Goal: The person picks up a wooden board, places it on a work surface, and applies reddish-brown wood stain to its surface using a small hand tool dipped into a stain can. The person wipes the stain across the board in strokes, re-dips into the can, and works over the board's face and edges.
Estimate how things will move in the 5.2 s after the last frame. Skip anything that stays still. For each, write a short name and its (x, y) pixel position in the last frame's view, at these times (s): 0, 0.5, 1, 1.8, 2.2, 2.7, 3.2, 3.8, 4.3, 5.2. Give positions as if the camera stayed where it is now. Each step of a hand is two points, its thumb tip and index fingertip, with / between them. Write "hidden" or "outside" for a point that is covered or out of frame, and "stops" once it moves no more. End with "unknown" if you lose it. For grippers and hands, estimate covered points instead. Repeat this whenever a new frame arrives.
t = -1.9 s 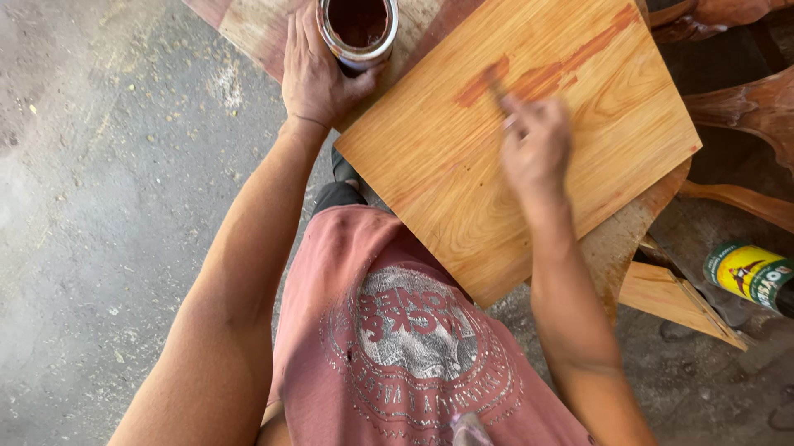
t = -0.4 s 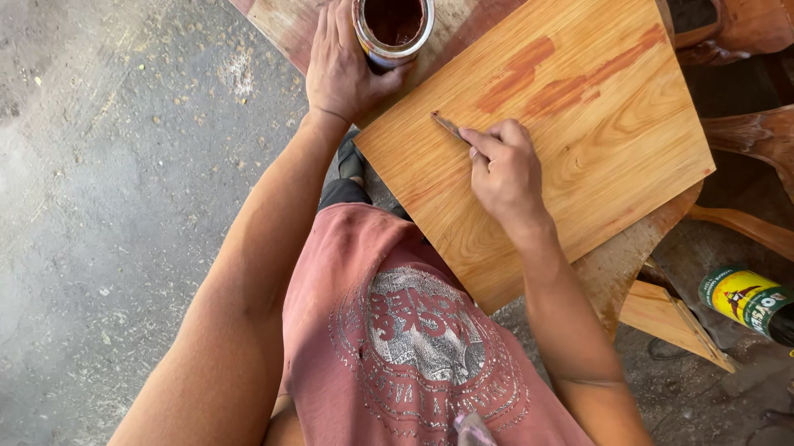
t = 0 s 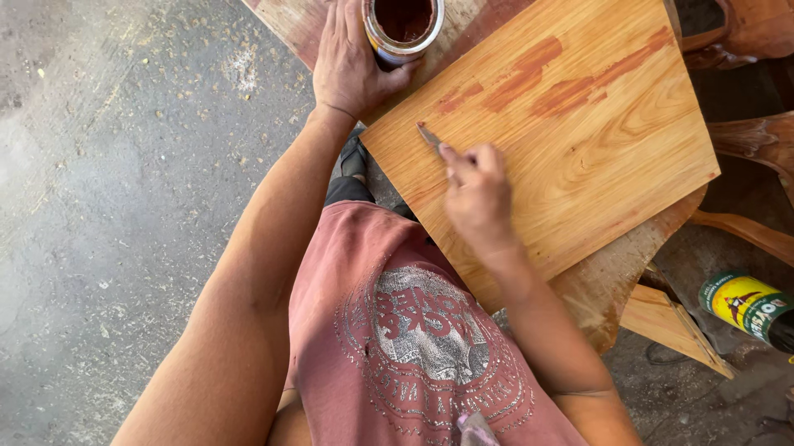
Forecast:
open can of reddish-brown stain: (402, 25) (405, 34) (403, 33) (411, 23) (375, 106) (359, 171) (378, 30) (388, 40) (390, 42) (407, 42)
small putty knife: (435, 142) (506, 116) (466, 119) (473, 224) (434, 226) (440, 210) (445, 197) (430, 155) (396, 178) (466, 185)
left hand: (421, 55)/outside (419, 55)/outside (427, 54)/outside (430, 62)/outside (373, 127)/(355, 46) (348, 192)/(347, 129) (395, 80)/outside (416, 74)/outside (421, 74)/outside (433, 71)/outside
right hand: (458, 164)/(448, 139) (513, 138)/(510, 119) (461, 154)/(458, 125) (473, 241)/(475, 218) (451, 260)/(451, 236) (364, 201)/(371, 183) (457, 227)/(456, 199) (434, 183)/(432, 160) (411, 186)/(408, 164) (458, 151)/(456, 128)

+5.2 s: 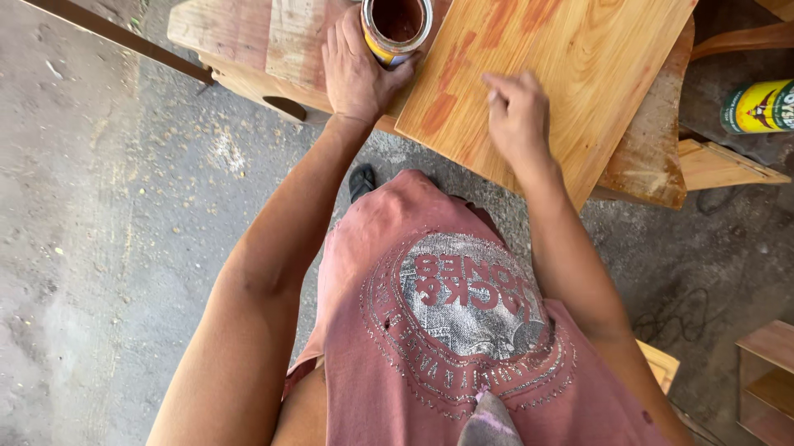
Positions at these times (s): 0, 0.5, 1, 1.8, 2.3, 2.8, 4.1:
small putty knife: (497, 121) (531, 106) (522, 8) outside hidden hidden outside
right hand: (481, 92)/(470, 74) (534, 121)/(524, 106) (516, 32)/(498, 16) (586, 12)/outside unknown

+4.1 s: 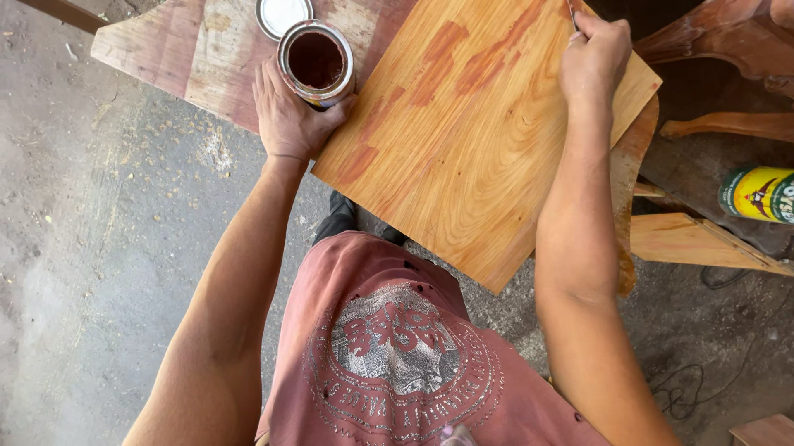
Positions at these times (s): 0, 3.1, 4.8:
open can of reddish-brown stain: (316, 64) hidden (329, 83)
small putty knife: (573, 16) (444, 189) (474, 121)
right hand: (570, 6)/outside (446, 220)/(436, 202) (492, 144)/(481, 122)

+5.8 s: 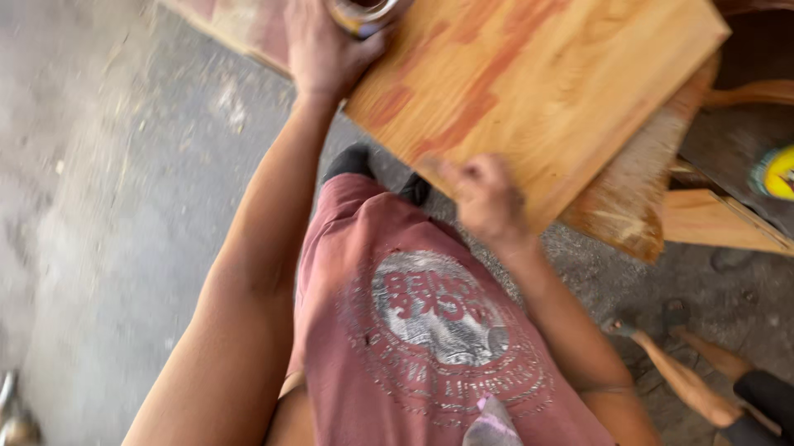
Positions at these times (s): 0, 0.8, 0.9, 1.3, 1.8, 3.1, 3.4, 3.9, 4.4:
open can of reddish-brown stain: (365, 12) outside outside (297, 71) (244, 34) (304, 90) (327, 110) (315, 102) (320, 112)
small putty knife: (437, 168) (411, 156) (411, 163) (315, 81) (266, 64) (413, 176) (339, 127) (331, 128) (323, 129)
left hand: (388, 23)/outside (382, 47)/outside (367, 47)/outside (304, 102)/(290, 11) (271, 76)/outside (314, 123)/(296, 33) (319, 137)/(321, 58) (319, 130)/(317, 56) (318, 141)/(321, 62)
right hand: (458, 180)/(442, 165) (419, 189)/(421, 165) (420, 191)/(422, 162) (317, 110)/(315, 73) (293, 99)/(303, 96) (419, 210)/(427, 184) (349, 170)/(356, 137) (310, 142)/(327, 138) (328, 149)/(338, 147)

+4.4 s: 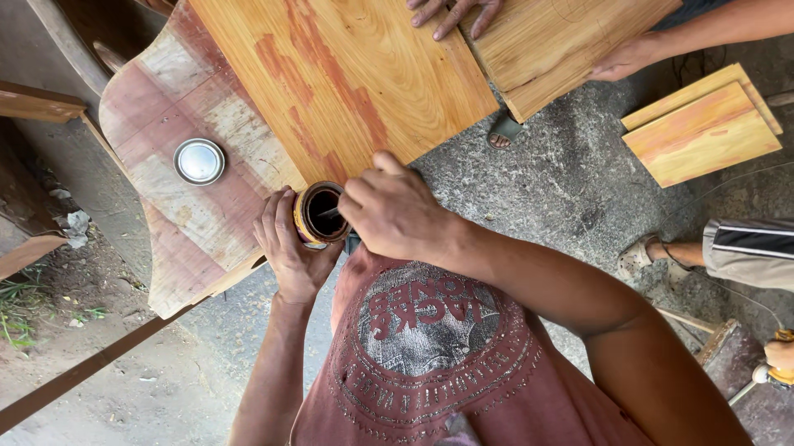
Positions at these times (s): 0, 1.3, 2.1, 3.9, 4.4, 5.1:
open can of reddish-brown stain: (321, 214) (303, 202) (252, 200) hidden (250, 183) (250, 183)
small putty knife: (335, 212) (363, 175) (407, 105) outside outside outside
pale unstained wooden board: (558, 43) (558, 43) (558, 43) outside outside outside
left hand: (341, 228)/(288, 193) (333, 215)/(266, 181) (295, 202)/(223, 215) unknown
right hand: (351, 216)/(352, 208) (396, 179)/(387, 165) (425, 108)/(420, 97) outside outside outside

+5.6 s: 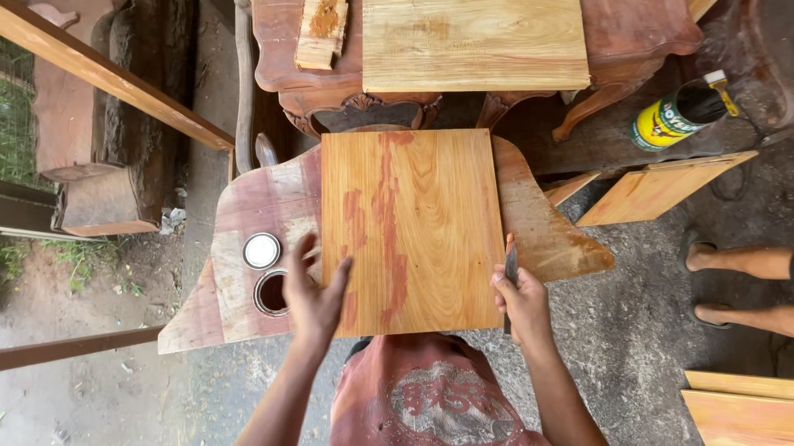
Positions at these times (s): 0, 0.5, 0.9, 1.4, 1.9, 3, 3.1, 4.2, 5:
small putty knife: (511, 269) (561, 326) (567, 406) outside outside outside outside outside outside
pale unstained wooden board: (474, 37) (478, 25) (469, 55) (610, 245) outside outside outside outside outside
left hand: (347, 259)/(309, 234) (435, 48)/(441, 62) (437, 90)/(441, 87) (462, 259)/(471, 220) outside outside outside outside outside
right hand: (495, 276)/(493, 271) (545, 330)/(544, 324) (550, 405)/(549, 396) outside outside outside outside outside outside

